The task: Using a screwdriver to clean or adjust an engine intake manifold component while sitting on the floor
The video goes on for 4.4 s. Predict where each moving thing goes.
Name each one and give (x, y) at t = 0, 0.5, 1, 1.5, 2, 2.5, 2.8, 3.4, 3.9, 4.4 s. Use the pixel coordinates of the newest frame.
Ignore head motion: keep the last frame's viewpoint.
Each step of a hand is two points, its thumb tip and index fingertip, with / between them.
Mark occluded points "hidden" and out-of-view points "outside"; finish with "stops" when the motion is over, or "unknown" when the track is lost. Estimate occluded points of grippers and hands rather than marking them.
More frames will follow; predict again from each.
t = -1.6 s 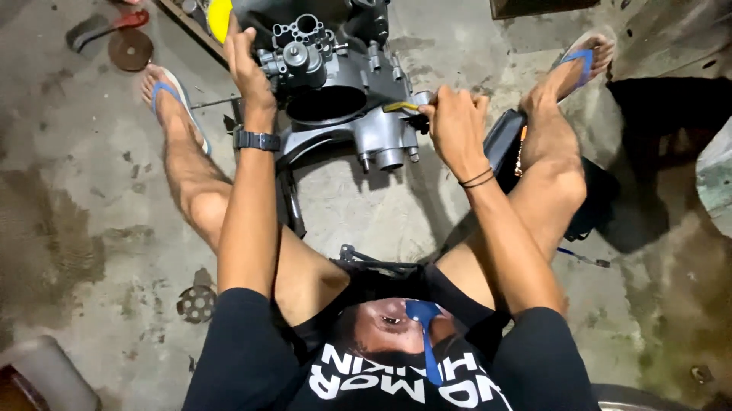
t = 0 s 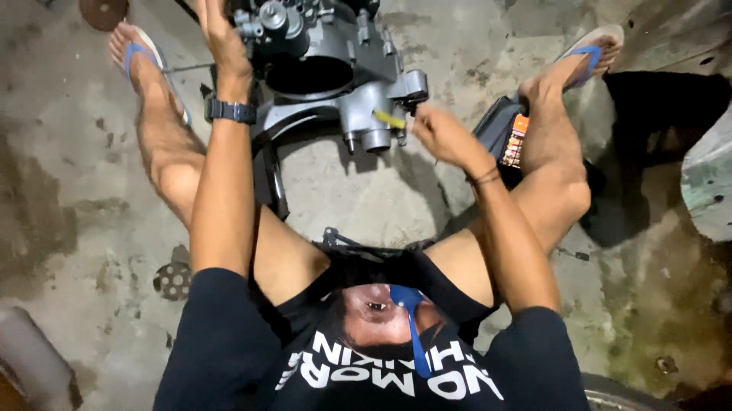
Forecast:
yellow-handled screwdriver tool: (391, 119) (400, 106) (394, 106) (385, 118) (382, 102) (382, 102) (382, 102) (385, 109) (384, 131) (376, 126)
right hand: (414, 120)/(422, 127) (414, 119)/(420, 128) (401, 125)/(408, 130) (389, 138)/(397, 146) (385, 120)/(392, 127) (387, 121)/(392, 126) (386, 119)/(391, 127) (390, 129)/(388, 134) (389, 147)/(394, 150) (378, 141)/(383, 140)

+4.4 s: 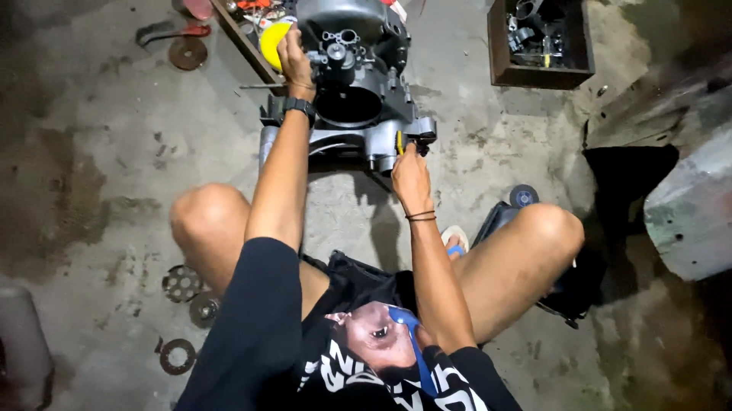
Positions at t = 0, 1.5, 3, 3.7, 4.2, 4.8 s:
yellow-handled screwdriver tool: (400, 143) (402, 134) (397, 145) (404, 135) (411, 125) (405, 134)
left hand: (293, 31)/(301, 22) (303, 38)/(296, 24) (304, 85)/(288, 60) (338, 145)/(317, 122) (338, 147)/(313, 139) (337, 147)/(313, 142)
right hand: (400, 154)/(404, 155) (404, 141)/(405, 145) (399, 150)/(403, 157) (405, 139)/(405, 144) (410, 130)/(410, 135) (405, 138)/(409, 145)

